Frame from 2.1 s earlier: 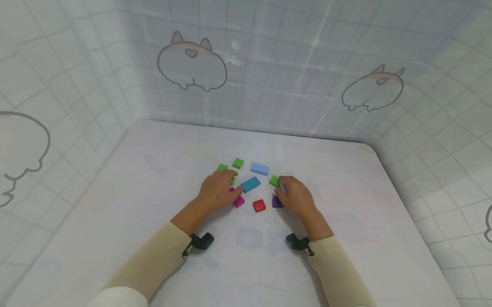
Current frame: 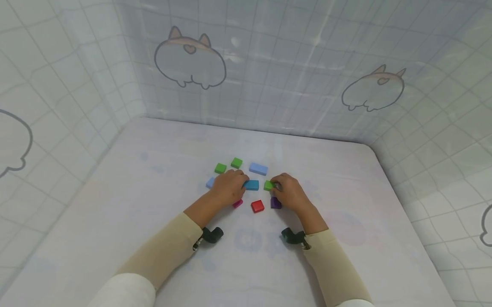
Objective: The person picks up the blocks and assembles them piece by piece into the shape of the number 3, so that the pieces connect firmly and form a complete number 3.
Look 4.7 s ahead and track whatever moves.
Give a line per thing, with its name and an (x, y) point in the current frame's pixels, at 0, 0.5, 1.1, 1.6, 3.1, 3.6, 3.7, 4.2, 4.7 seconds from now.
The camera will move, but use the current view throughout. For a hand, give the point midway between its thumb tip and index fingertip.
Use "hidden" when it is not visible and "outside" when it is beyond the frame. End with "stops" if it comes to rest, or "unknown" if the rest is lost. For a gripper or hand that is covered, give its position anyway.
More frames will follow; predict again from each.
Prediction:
purple square block: (276, 203) (276, 203) (276, 203) (276, 203) (276, 203) (274, 204) (274, 203) (276, 198) (279, 190)
right hand: (265, 187) (262, 188) (260, 188) (260, 187) (269, 198) (271, 206) (271, 205) (273, 200) (275, 192)

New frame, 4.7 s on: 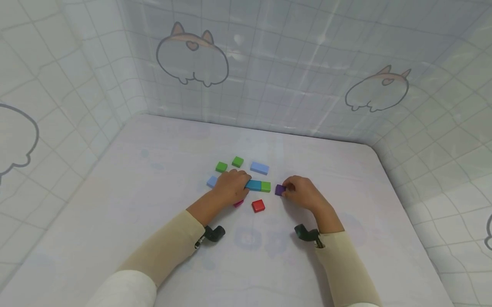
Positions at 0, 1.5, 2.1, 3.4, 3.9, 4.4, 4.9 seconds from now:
purple square block: (281, 190) (272, 178) stops
right hand: (277, 191) (268, 180) (267, 180) (251, 201) (252, 208) stops

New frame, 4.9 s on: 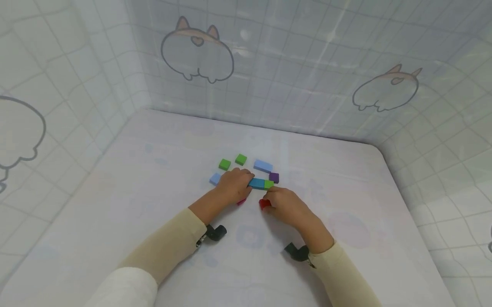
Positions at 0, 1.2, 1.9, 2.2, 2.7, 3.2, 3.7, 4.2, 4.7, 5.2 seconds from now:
red square block: (264, 205) (272, 198) stops
left hand: (246, 184) (246, 183) (246, 184) (246, 183) (246, 184) (246, 183) (247, 183) (242, 180) (234, 194) (216, 180)
right hand: (258, 209) (268, 201) (270, 199) stops

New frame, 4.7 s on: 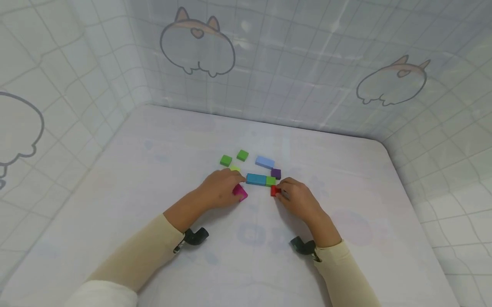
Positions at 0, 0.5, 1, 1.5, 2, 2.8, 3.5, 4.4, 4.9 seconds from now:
light blue square block: (217, 176) (217, 176) (218, 175) (216, 177) (215, 190) (232, 211) (254, 214) (270, 204) (273, 202)
left hand: (235, 191) (217, 177) (209, 175) (208, 177) (206, 193) (224, 216) (245, 221) (261, 211) (264, 209)

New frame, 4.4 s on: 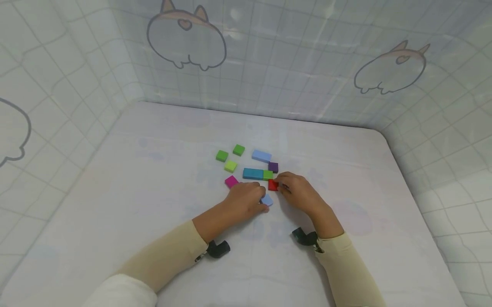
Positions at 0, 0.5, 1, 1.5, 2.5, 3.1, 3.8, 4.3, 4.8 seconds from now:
left hand: (258, 208) (261, 205) (263, 203) (263, 201) (265, 198) (264, 199) (262, 200) (257, 194) (242, 188)

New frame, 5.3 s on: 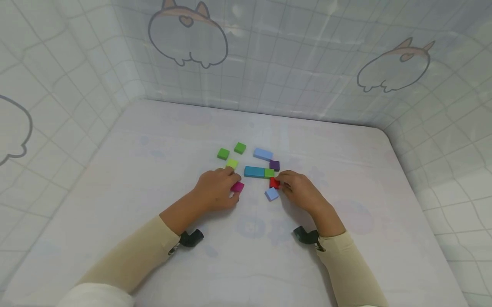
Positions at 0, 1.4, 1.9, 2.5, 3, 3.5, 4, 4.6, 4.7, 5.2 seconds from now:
magenta rectangular block: (237, 186) (252, 191) (258, 191) stops
left hand: (232, 189) (247, 195) (252, 194) (252, 194) (263, 195) (264, 195) (265, 195) (260, 194) (256, 193) (250, 196)

